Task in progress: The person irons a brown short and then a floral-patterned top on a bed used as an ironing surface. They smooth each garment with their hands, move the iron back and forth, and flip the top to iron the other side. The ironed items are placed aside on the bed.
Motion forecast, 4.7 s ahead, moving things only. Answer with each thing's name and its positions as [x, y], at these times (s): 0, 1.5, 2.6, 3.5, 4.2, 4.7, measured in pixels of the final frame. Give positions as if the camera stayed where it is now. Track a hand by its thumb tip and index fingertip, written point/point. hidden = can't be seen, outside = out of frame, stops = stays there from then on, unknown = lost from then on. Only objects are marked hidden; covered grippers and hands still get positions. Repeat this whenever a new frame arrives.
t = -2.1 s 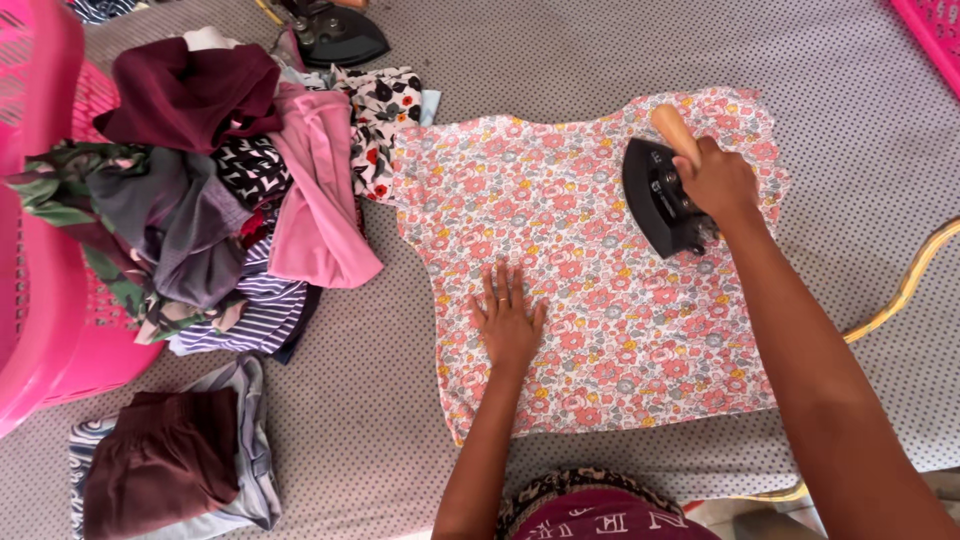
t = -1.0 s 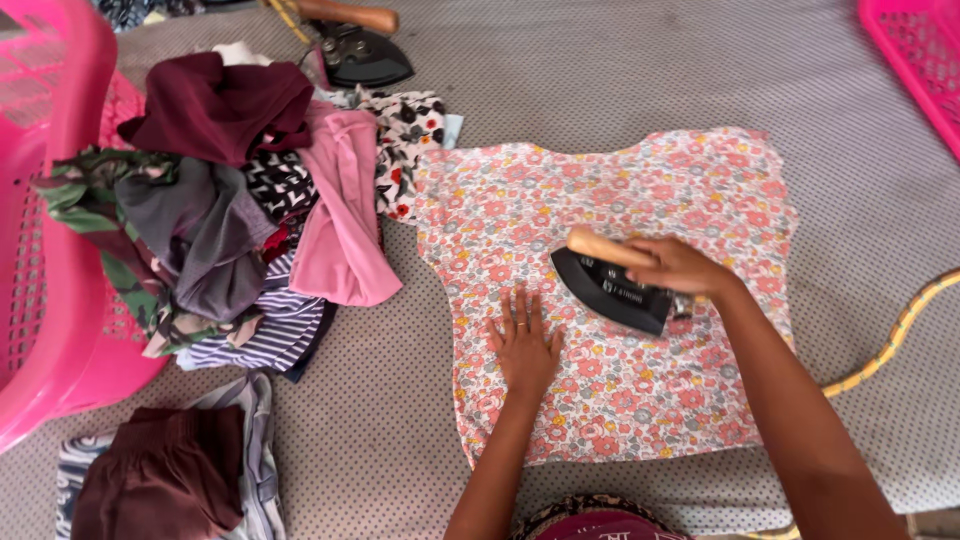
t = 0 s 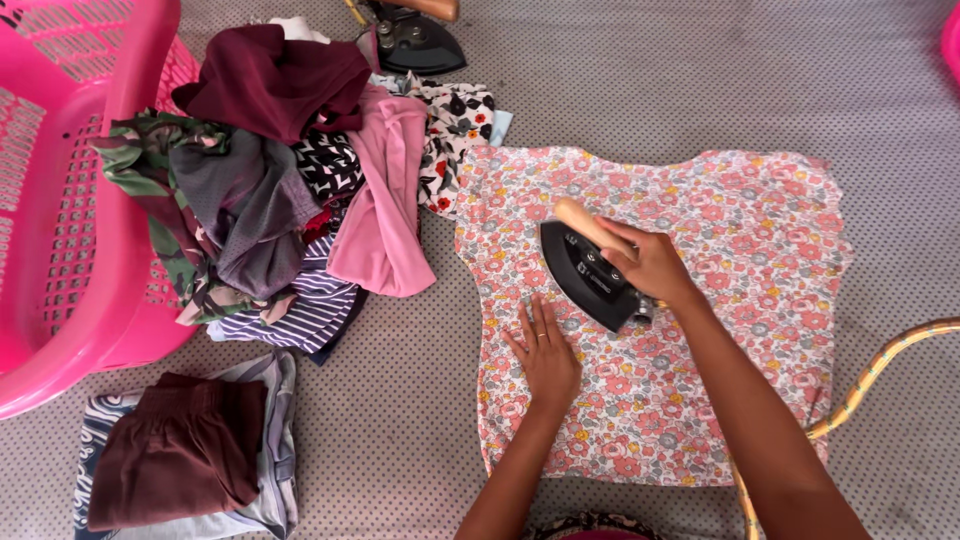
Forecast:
black iron with wooden handle: [594, 270] [526, 270] [777, 338] [634, 356] [564, 365] [548, 432]
left hand: [563, 339]/[542, 301] [529, 341]/[491, 312] [555, 353]/[535, 313] [460, 371]/[452, 375] [464, 374]/[455, 378] [458, 369]/[451, 374]
right hand: [599, 253]/[599, 215] [517, 253]/[507, 210] [803, 322]/[839, 292] [635, 344]/[638, 311] [564, 347]/[571, 310] [554, 429]/[536, 389]

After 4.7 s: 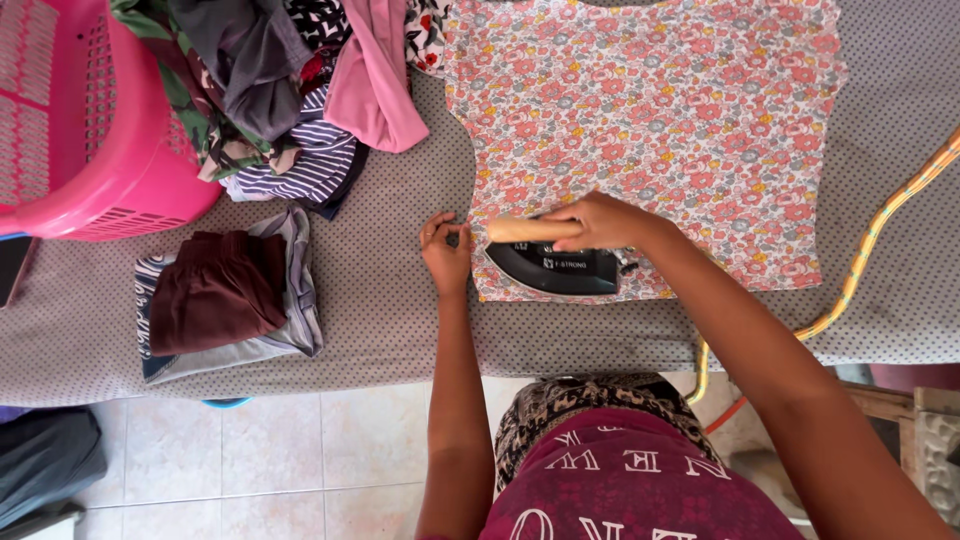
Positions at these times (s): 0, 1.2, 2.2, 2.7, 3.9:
black iron with wooden handle: [552, 261] [775, 268] [780, 196] [800, 182] [822, 101]
left hand: [466, 228]/[460, 233] [455, 216]/[445, 216] [578, 219]/[549, 187] [584, 222]/[555, 188] [637, 185]/[603, 157]
right hand: [557, 255]/[539, 224] [793, 262]/[805, 231] [798, 179]/[825, 171] [813, 179]/[812, 138] [842, 75]/[862, 38]

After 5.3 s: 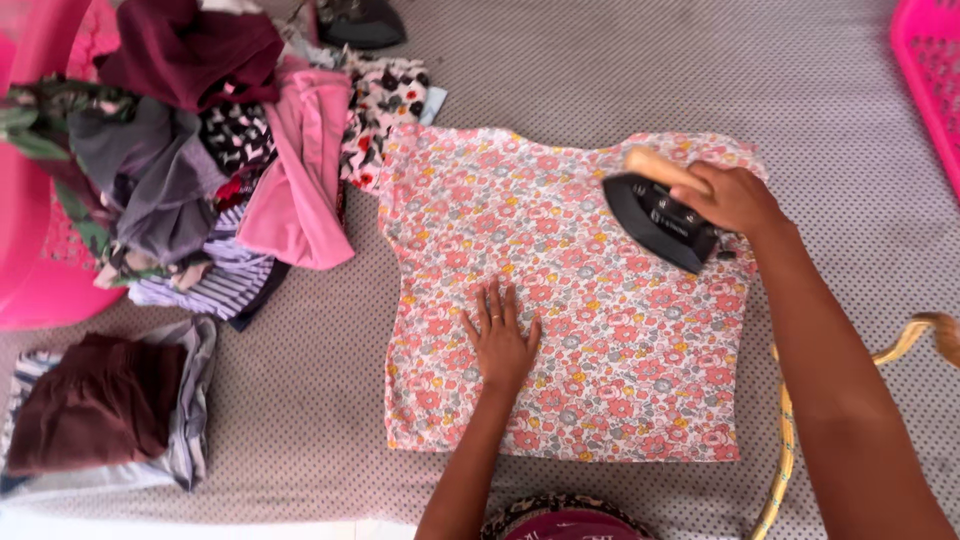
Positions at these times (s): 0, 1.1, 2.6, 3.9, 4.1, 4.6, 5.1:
black iron with wooden handle: [665, 214] [632, 205] [718, 285] [672, 207] [656, 226] [632, 219] [615, 224]
right hand: [674, 195]/[693, 182] [639, 163]/[667, 172] [734, 264]/[748, 263] [684, 170]/[718, 180] [667, 200]/[697, 193] [641, 193]/[670, 184] [619, 201]/[641, 190]

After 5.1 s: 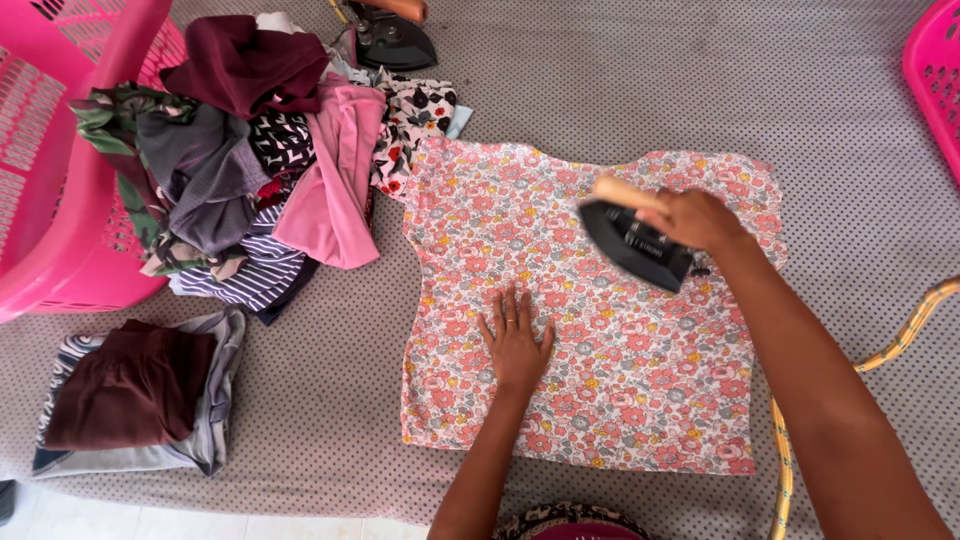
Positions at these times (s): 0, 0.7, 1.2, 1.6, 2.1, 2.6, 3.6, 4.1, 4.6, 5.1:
black iron with wooden handle: [638, 239] [623, 298] [710, 327] [749, 331] [653, 434] [679, 335] [628, 319] [571, 386] [648, 316] [582, 300]
left hand: [550, 323]/[524, 292] [551, 324]/[526, 292] [552, 326]/[525, 293] [552, 330]/[522, 294] [502, 354]/[475, 315] [464, 360]/[434, 324] [462, 359]/[432, 327] [453, 354]/[422, 318] [431, 361]/[421, 328] [423, 360]/[414, 326]
right hand: [642, 215]/[664, 206] [623, 285]/[639, 279] [729, 306]/[767, 315] [765, 311]/[790, 317] [660, 435]/[684, 414] [687, 317]/[719, 317] [635, 295]/[670, 302] [577, 380]/[597, 365] [671, 295]/[698, 312] [594, 289]/[614, 270]

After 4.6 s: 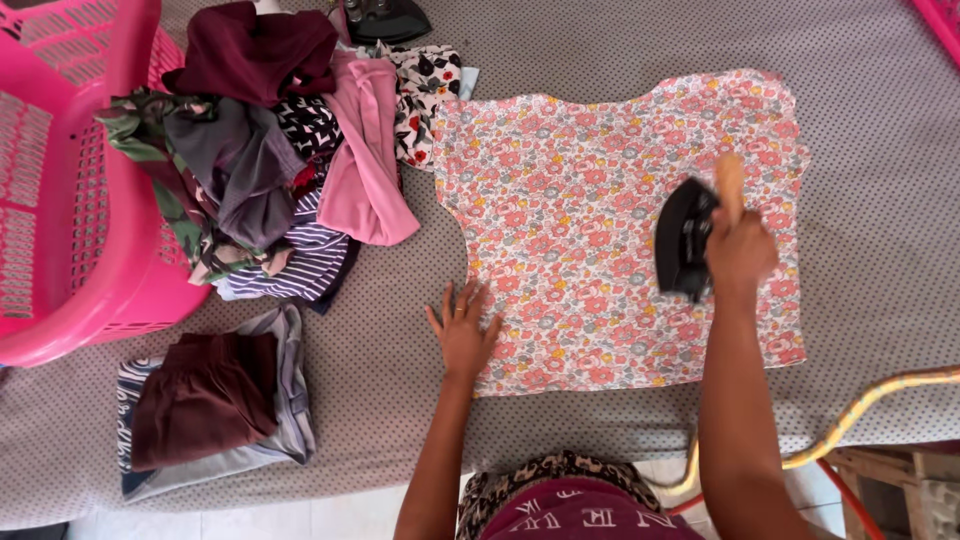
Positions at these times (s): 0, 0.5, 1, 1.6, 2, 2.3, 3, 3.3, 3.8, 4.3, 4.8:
black iron with wooden handle: [696, 235] [636, 231] [592, 328] [589, 307] [630, 232] [609, 243] [615, 185] [569, 186] [547, 200] [539, 315] [641, 309]
left hand: [500, 316]/[483, 287] [491, 317]/[475, 287] [487, 320]/[473, 292] [484, 318]/[467, 293] [483, 320]/[468, 304] [497, 273]/[483, 239] [496, 269]/[480, 240] [497, 270]/[481, 241] [489, 270]/[472, 240] [460, 282]/[446, 258] [460, 309]/[456, 278]
right hand: [718, 210]/[744, 222] [648, 217]/[661, 196] [601, 334]/[597, 315] [598, 298]/[609, 275] [638, 215]/[669, 209] [627, 229]/[644, 212] [625, 164]/[635, 140] [581, 162]/[589, 145] [553, 189]/[556, 161] [547, 314]/[535, 285] [655, 295]/[665, 269]

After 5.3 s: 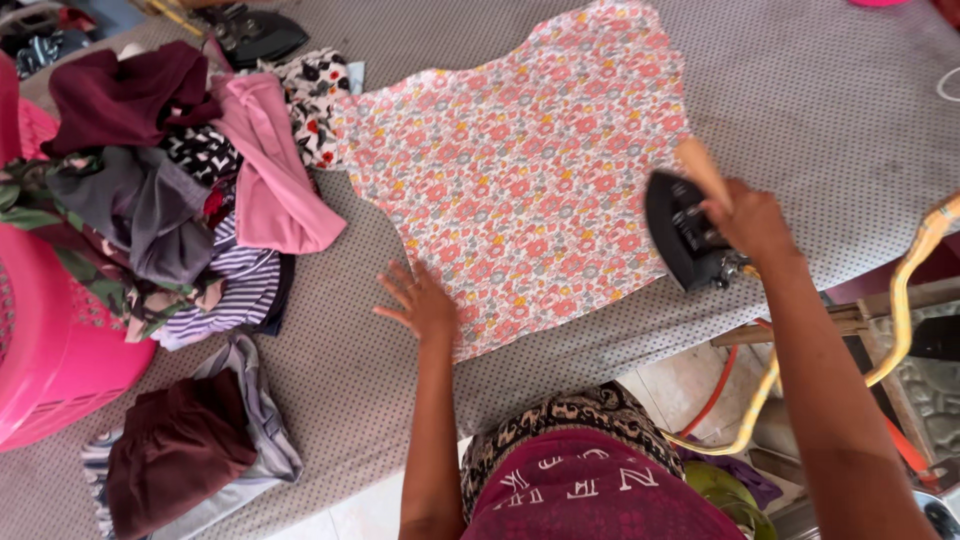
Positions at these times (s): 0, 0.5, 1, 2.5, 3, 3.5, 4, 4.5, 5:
black iron with wooden handle: [693, 226] [743, 211] [813, 136] [864, 154] stops
pink floral top: [525, 183] [525, 183] [525, 183] [567, 233] [528, 276] [649, 199] outside [570, 133] [587, 167]
left hand: [431, 288]/[412, 259] [498, 281]/[465, 254] [621, 246]/[608, 213] [432, 203]/[438, 188] [427, 361]/[428, 339] [398, 173]/[404, 156] unknown
right hand: [703, 205]/[723, 189] [754, 193]/[781, 189] [829, 119]/[862, 104] [812, 185]/[799, 180] [674, 263]/[665, 266] [730, 68]/[720, 49] outside [764, 162]/[760, 159] [763, 238]/[757, 235]

